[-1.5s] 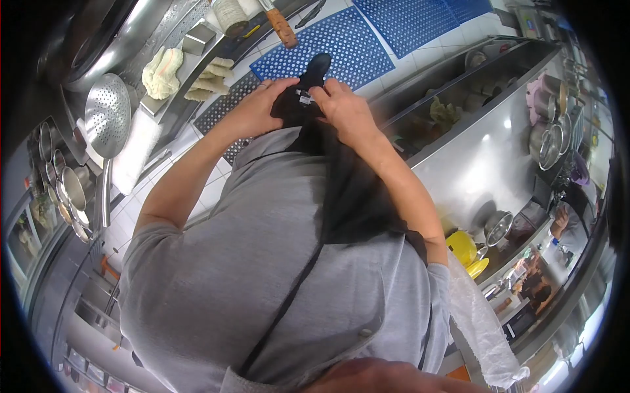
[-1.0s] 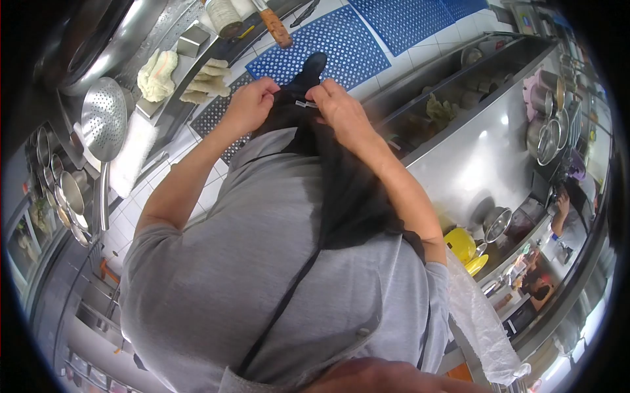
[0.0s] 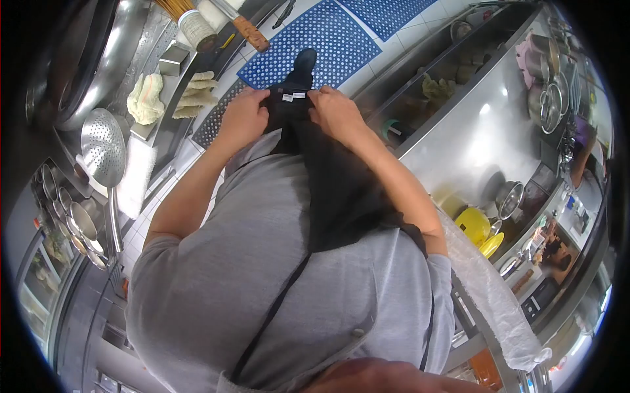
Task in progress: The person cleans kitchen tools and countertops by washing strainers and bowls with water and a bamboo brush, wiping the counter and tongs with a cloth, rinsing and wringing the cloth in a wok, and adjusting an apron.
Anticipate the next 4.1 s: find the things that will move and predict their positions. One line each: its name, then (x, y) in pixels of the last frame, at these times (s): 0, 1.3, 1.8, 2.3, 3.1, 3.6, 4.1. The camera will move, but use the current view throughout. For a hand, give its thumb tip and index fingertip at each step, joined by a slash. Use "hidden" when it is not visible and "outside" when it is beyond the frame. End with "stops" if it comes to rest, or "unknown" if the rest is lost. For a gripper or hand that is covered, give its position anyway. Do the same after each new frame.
left hand: (260, 109)/(264, 93) (256, 116)/(262, 93) (262, 123)/(257, 106) (253, 144)/(264, 138) (273, 102)/(295, 92) (280, 97)/(291, 91) (280, 106)/(293, 92)
right hand: (313, 110)/(314, 102) (300, 113)/(296, 93) (301, 110)/(300, 87) (299, 112)/(300, 91) (310, 122)/(299, 108) (302, 121)/(287, 102) (328, 127)/(322, 109)

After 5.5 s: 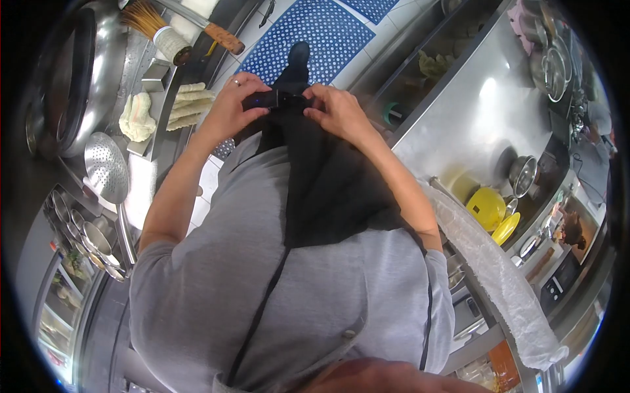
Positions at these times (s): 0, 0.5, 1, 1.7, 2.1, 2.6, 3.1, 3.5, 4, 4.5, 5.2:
small black device with white label: (268, 99) (271, 86) (276, 76) (277, 90) (279, 104) (272, 106) (275, 107) stops
left hand: (261, 111)/(267, 89) (267, 100)/(276, 83) (273, 88)/(289, 72) (270, 84)/(280, 71) (276, 95)/(287, 88) (268, 94)/(278, 85) (272, 103)/(273, 86) (273, 116)/(269, 88) (270, 123)/(273, 88) (272, 121)/(276, 89) (275, 120)/(272, 94)
right hand: (308, 113)/(310, 97) (308, 98)/(301, 93) (320, 92)/(309, 87) (305, 101)/(310, 92) (300, 85)/(304, 81) (278, 77)/(287, 78) (277, 82)/(280, 81) (276, 83)/(280, 83) (280, 82)/(287, 88) (293, 95)/(282, 90) (298, 96)/(293, 92)

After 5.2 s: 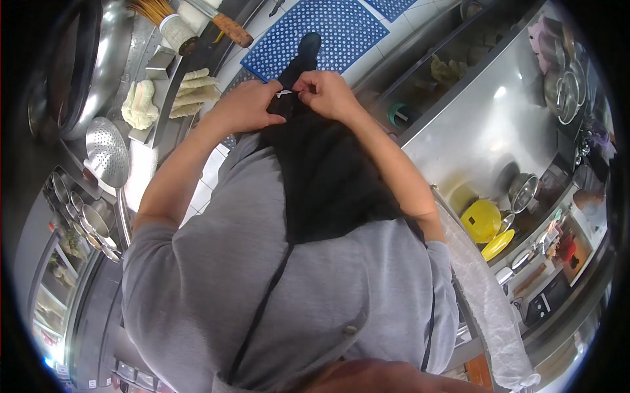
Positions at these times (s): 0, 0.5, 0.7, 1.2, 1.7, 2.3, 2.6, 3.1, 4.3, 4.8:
left hand: (279, 118)/(277, 90) (270, 115)/(255, 96) (258, 123)/(245, 108) (258, 128)/(257, 118) (272, 97)/(268, 89) (253, 131)/(243, 138) (251, 125)/(253, 117) (252, 121)/(260, 84) (270, 120)/(278, 97) (248, 116)/(252, 97)
right hand: (304, 94)/(300, 89) (291, 94)/(292, 84) (278, 103)/(283, 82) (298, 95)/(295, 82) (321, 101)/(317, 87) (289, 115)/(278, 91) (284, 98)/(279, 90) (293, 104)/(279, 88) (298, 94)/(291, 91) (296, 101)/(266, 98)

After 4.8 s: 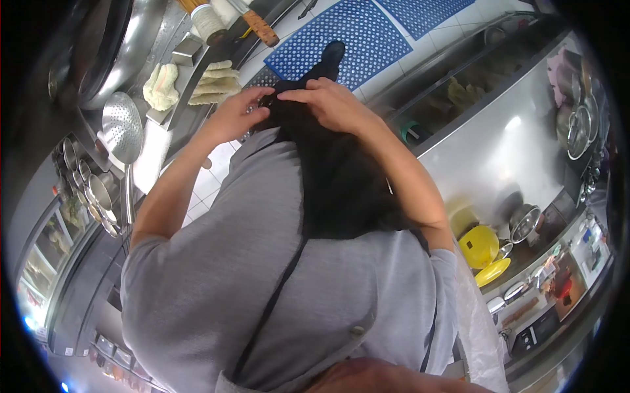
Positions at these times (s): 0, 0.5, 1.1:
left hand: (265, 113)/(272, 96) (244, 127)/(247, 112) (290, 82)/(285, 81)

